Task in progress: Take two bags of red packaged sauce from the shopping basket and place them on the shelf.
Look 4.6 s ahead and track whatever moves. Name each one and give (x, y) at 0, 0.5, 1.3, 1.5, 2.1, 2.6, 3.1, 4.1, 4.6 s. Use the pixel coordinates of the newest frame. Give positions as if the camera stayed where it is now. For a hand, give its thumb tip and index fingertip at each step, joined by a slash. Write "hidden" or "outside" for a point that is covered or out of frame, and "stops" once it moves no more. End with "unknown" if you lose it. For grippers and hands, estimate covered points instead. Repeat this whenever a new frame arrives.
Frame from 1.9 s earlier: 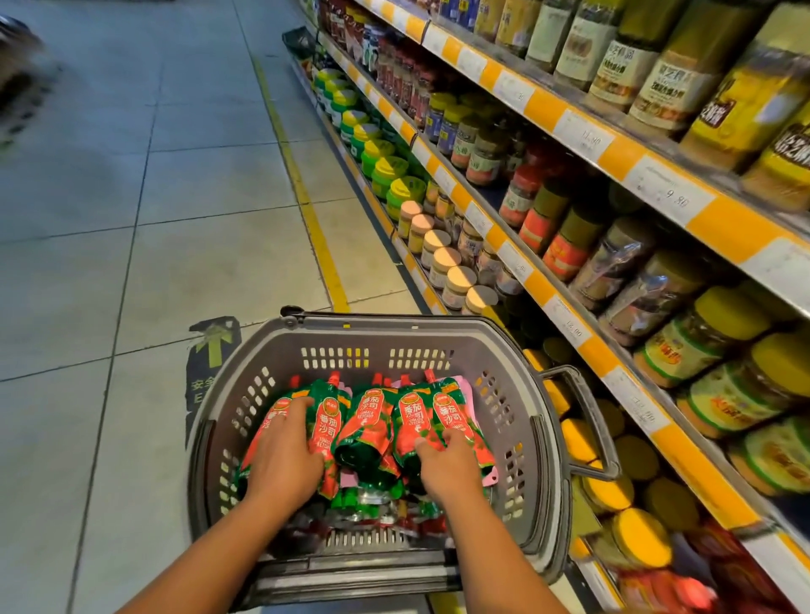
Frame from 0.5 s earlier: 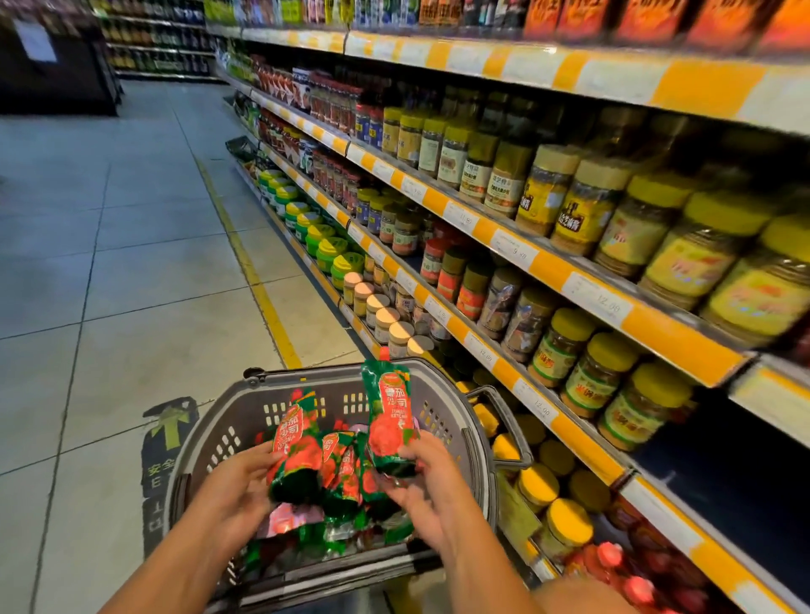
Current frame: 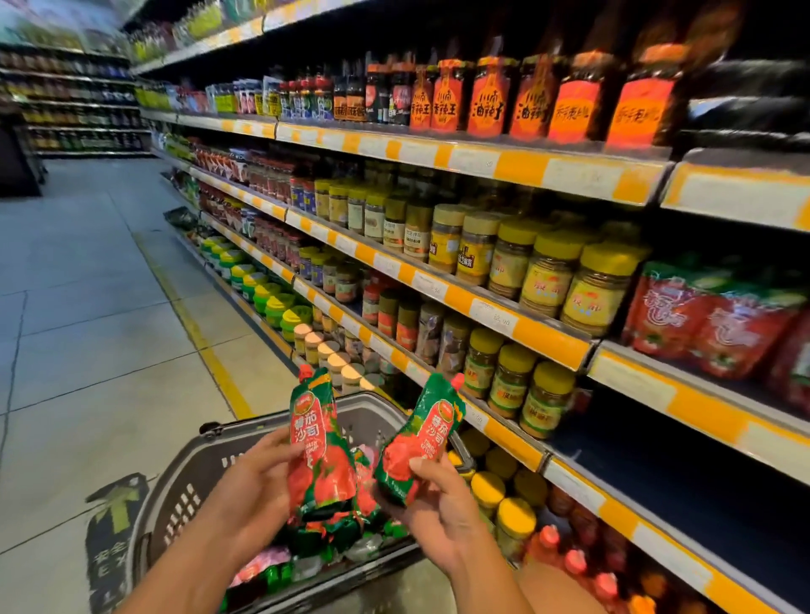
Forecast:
red and green ketchup pouch: (316, 446) (469, 471) outside outside outside outside outside outside outside
red and green ketchup pouch: (421, 438) (591, 500) outside outside outside outside outside outside outside
left hand: (304, 456)/(313, 432) (459, 478)/(452, 443) outside outside outside outside outside outside outside
right hand: (395, 474)/(402, 441) (561, 511)/(552, 494) outside outside outside outside outside outside outside

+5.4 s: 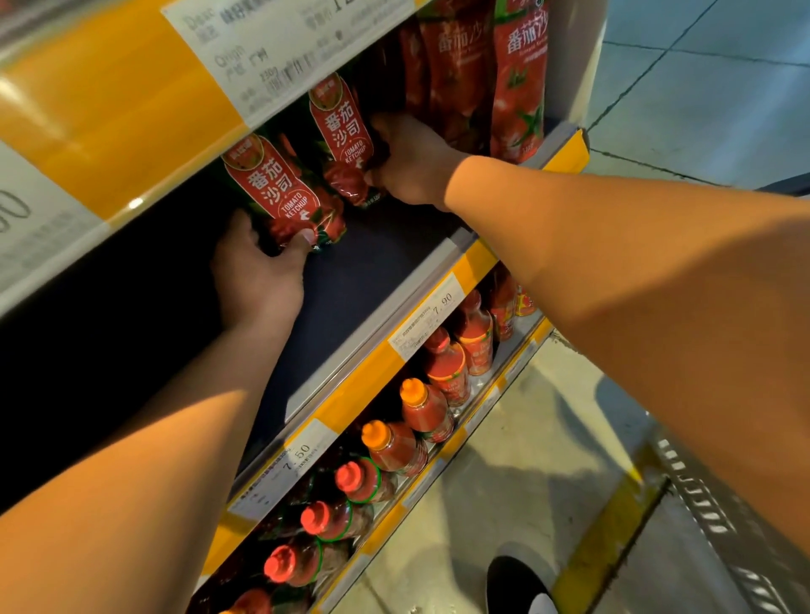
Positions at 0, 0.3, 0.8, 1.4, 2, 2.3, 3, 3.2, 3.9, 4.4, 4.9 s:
red and green ketchup pouch: (278, 190) (278, 189) (285, 189) (294, 221) stops
red and green ketchup pouch: (342, 133) (340, 135) (341, 140) (342, 177) stops
left hand: (313, 230)/(274, 212) (310, 228)/(277, 217) (311, 224)/(259, 210) (267, 360)/(246, 330) outside unknown
right hand: (357, 178)/(353, 131) (360, 178)/(360, 123) (366, 174)/(366, 123) (393, 261)/(395, 228) outside unknown

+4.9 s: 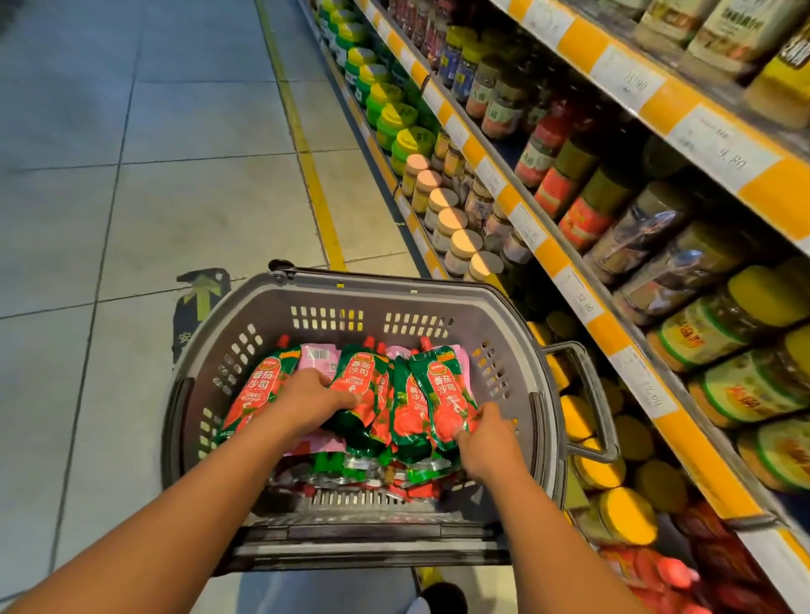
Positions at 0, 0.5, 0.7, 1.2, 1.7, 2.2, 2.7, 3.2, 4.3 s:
red and green ketchup pouch: (356, 389) (358, 394) (352, 395) (354, 400) (389, 354) (495, 403) outside outside outside
red and green ketchup pouch: (447, 394) (450, 390) (452, 395) (460, 408) (520, 373) (656, 464) outside hidden hidden
left hand: (359, 403)/(335, 396) (370, 409)/(347, 393) (371, 391)/(339, 388) (354, 422)/(348, 420) (386, 437)/(381, 394) (566, 603)/(542, 472) outside unknown
right hand: (457, 432)/(476, 421) (435, 433)/(475, 417) (439, 436)/(454, 435) (464, 412)/(468, 435) (523, 419)/(518, 414) (617, 560)/(643, 504) outside unknown

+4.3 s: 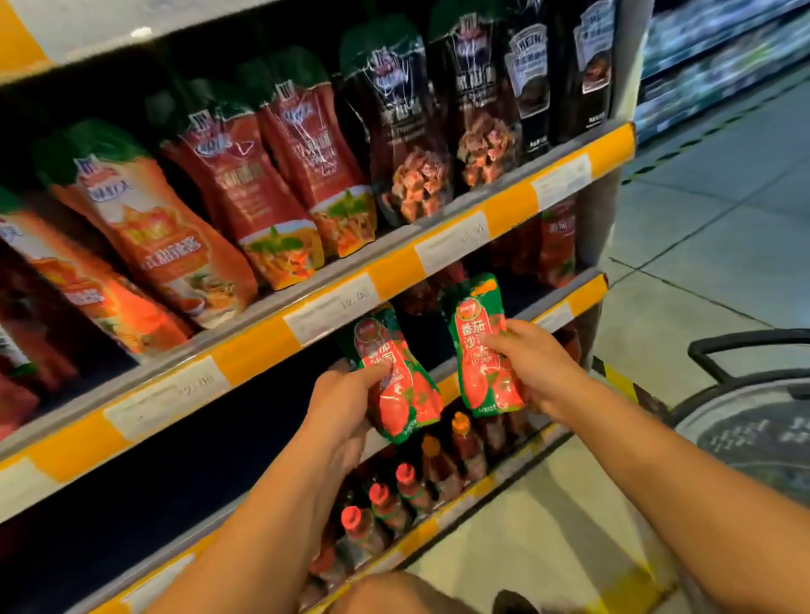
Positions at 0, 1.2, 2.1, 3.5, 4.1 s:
red and green ketchup pouch: (394, 376) (414, 318) (420, 307) (422, 293) (419, 304)
red and green ketchup pouch: (483, 347) (475, 289) (477, 272) (452, 265) (454, 282)
left hand: (393, 369)/(391, 375) (426, 336)/(412, 325) (435, 344)/(412, 328) (434, 324)/(410, 301) (401, 363)/(389, 346)
right hand: (480, 340)/(474, 336) (465, 311)/(476, 279) (502, 304)/(504, 285) (461, 290)/(467, 270) (471, 326)/(489, 301)

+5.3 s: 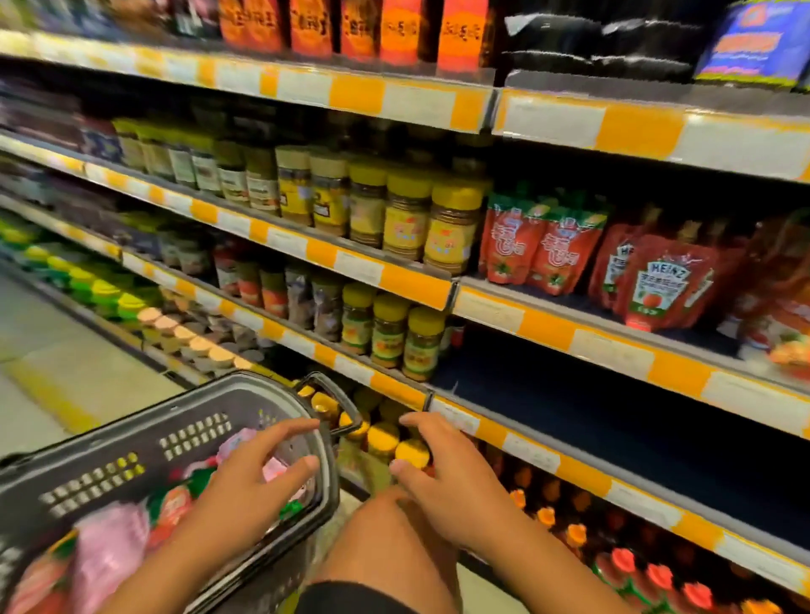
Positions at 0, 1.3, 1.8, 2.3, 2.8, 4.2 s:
red and green ketchup pouch: hidden (171, 523) (171, 523) (170, 519) (161, 529) (129, 490)
red and green ketchup pouch: hidden (205, 495) (205, 495) (210, 497) (206, 506) (227, 440)
left hand: (317, 459)/(321, 421) (157, 534)/(141, 533) (175, 529)/(149, 538) (179, 533)/(154, 539) (166, 526)/(152, 528) (135, 500)/(120, 490)
right hand: (392, 456)/(397, 410) (197, 517)/(213, 499) (222, 507)/(234, 508) (219, 521)/(241, 523) (212, 520)/(229, 518) (223, 487)/(222, 443)

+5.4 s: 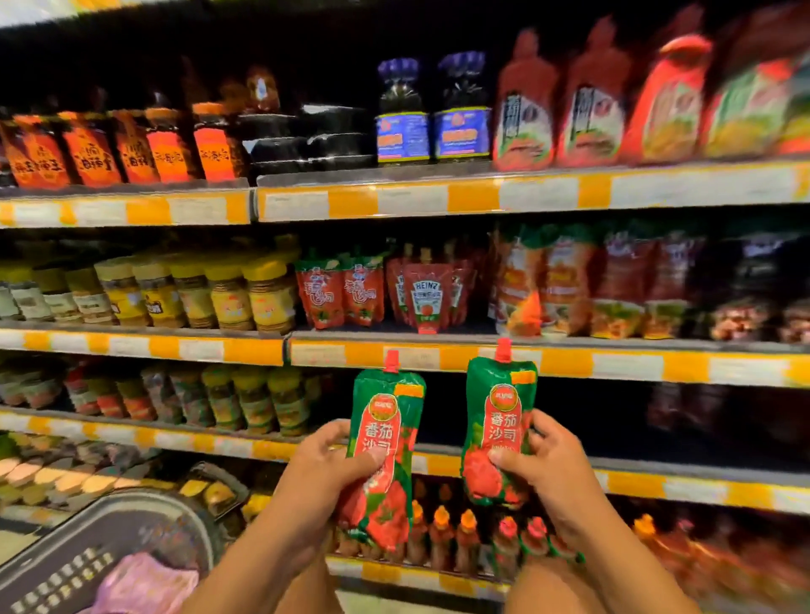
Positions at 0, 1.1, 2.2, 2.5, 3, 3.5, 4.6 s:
red and green ketchup pouch: (381, 453) (663, 441) (686, 411) (691, 411) (695, 411) (691, 410) (685, 411)
red and green ketchup pouch: (497, 428) (761, 460) (750, 420) (748, 418) stops
left hand: (395, 465)/(375, 439) (651, 445)/(649, 444) (686, 437)/(662, 420) (679, 435)/(668, 426) (680, 434)/(672, 423) (676, 434)/(665, 422) (513, 449)/(515, 427)
right hand: (489, 460)/(498, 427) (742, 469)/(749, 454) (740, 444)/(754, 417) (733, 441)/(756, 418) (737, 440)/(756, 417) (743, 448)/(747, 423) (557, 462)/(562, 434)

